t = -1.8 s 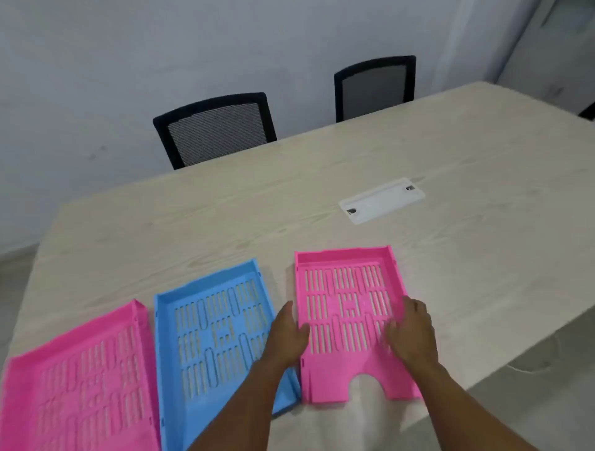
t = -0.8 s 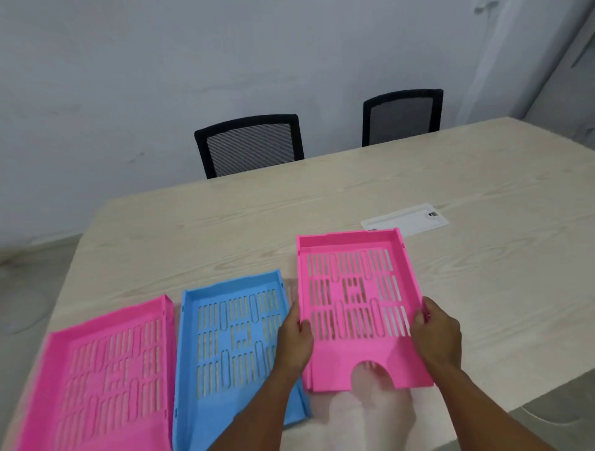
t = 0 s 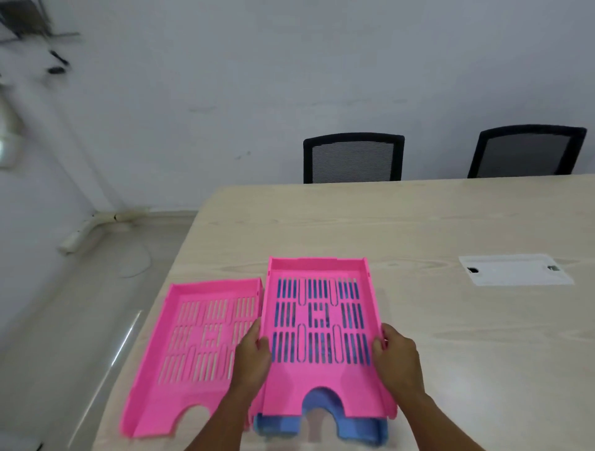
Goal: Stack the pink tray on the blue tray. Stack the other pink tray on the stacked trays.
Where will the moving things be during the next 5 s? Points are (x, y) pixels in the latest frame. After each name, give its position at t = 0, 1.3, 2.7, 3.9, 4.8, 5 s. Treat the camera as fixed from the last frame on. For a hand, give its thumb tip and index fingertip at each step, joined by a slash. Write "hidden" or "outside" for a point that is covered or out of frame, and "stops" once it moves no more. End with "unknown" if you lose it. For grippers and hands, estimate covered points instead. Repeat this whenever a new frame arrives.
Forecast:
pink slotted paper tray: (319, 327) (321, 337) (325, 326) (334, 329) stops
pink slotted paper tray: (205, 349) (205, 349) (205, 349) (213, 348) (204, 331) (211, 313)
left hand: (262, 340)/(259, 316) (268, 344)/(263, 329) (276, 338)/(271, 330) (151, 364)/(147, 347) (116, 368)/(131, 367) (125, 351)/(136, 342)
right hand: (381, 343)/(377, 347) (383, 347)/(373, 359) (386, 341)/(379, 346) (245, 326)/(249, 307) (237, 338)/(231, 317) (247, 318)/(249, 289)

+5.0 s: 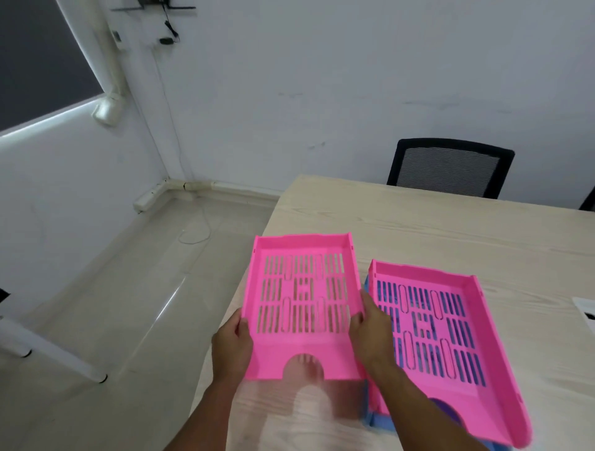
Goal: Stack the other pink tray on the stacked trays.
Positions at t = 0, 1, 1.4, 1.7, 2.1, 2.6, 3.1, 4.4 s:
pink slotted paper tray: (303, 300) (461, 332) (471, 337) (468, 335) (469, 336) (466, 338) (460, 336) (456, 342)
left hand: (241, 321)/(248, 314) (394, 337)/(405, 332) (409, 346)/(416, 336) (404, 343)/(407, 335) (405, 348)/(403, 335) (399, 346)/(398, 334) (401, 341)/(407, 338) (403, 323)/(408, 333)
right hand: (359, 316)/(361, 287) (542, 359)/(520, 330) (550, 359)/(534, 329) (545, 356)/(529, 329) (544, 356)/(530, 330) (543, 358)/(528, 331) (534, 353)/(515, 343) (535, 342)/(495, 354)

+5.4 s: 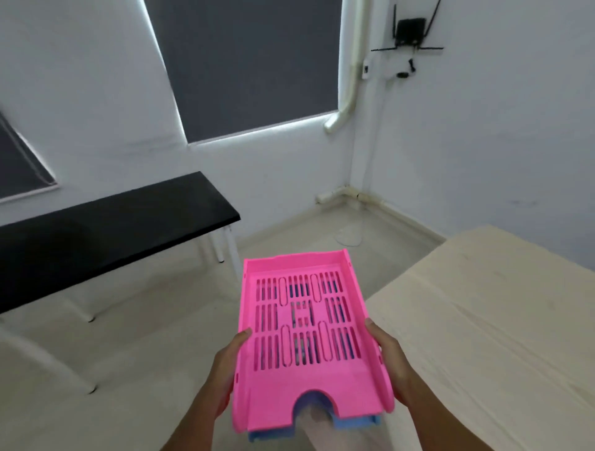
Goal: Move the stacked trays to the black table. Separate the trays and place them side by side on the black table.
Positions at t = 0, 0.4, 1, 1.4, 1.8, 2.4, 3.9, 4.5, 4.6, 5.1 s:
blue slotted paper tray: (306, 349) (179, 303) (128, 237) (110, 225) (111, 217) (113, 212) stops
pink slotted paper tray: (304, 329) (180, 292) (128, 231) (111, 219) (111, 212) (111, 205) (185, 191) (187, 200) stops
left hand: (252, 333)/(264, 342) (115, 303)/(134, 309) (71, 231)/(90, 236) (62, 217)/(74, 224) (68, 209)/(77, 213) (72, 201)/(72, 197) (153, 184)/(154, 182) (158, 196)/(153, 193) (158, 196)/(151, 193) (134, 179)/(131, 176)
right hand: (366, 319)/(347, 329) (221, 264)/(213, 277) (159, 204)/(153, 215) (132, 195)/(130, 207) (122, 187)/(127, 198) (131, 186)/(131, 185) (203, 172)/(204, 174) (204, 183)/(203, 186) (204, 184)/(201, 187) (180, 177)/(177, 176)

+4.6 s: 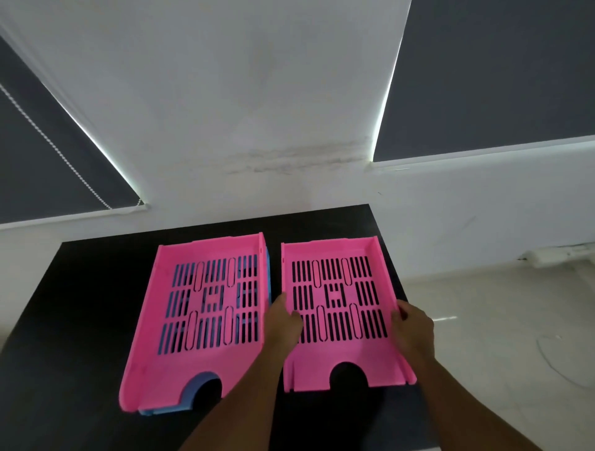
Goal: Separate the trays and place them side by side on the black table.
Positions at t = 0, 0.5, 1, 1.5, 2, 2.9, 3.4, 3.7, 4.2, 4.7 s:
pink slotted paper tray: (208, 312) (208, 312) (212, 311) (207, 295) (122, 311) (124, 334) (121, 333) (121, 333) (121, 333) (131, 330)
left hand: (293, 312)/(281, 289) (256, 287)/(252, 267) (140, 346)/(144, 337) (123, 331)/(132, 332) (6, 358)/(21, 354) (0, 385)/(11, 370) (64, 348)/(61, 330) (132, 338)/(119, 318) (156, 342)/(145, 314) (154, 338)/(149, 316)
right hand: (396, 311)/(388, 317) (350, 287)/(345, 282) (260, 313)/(264, 311) (246, 306)/(242, 308) (142, 316)/(136, 326) (122, 356)/(110, 355) (184, 322)/(191, 309) (227, 323)/(219, 319) (257, 327)/(284, 310) (264, 325)/(269, 315)

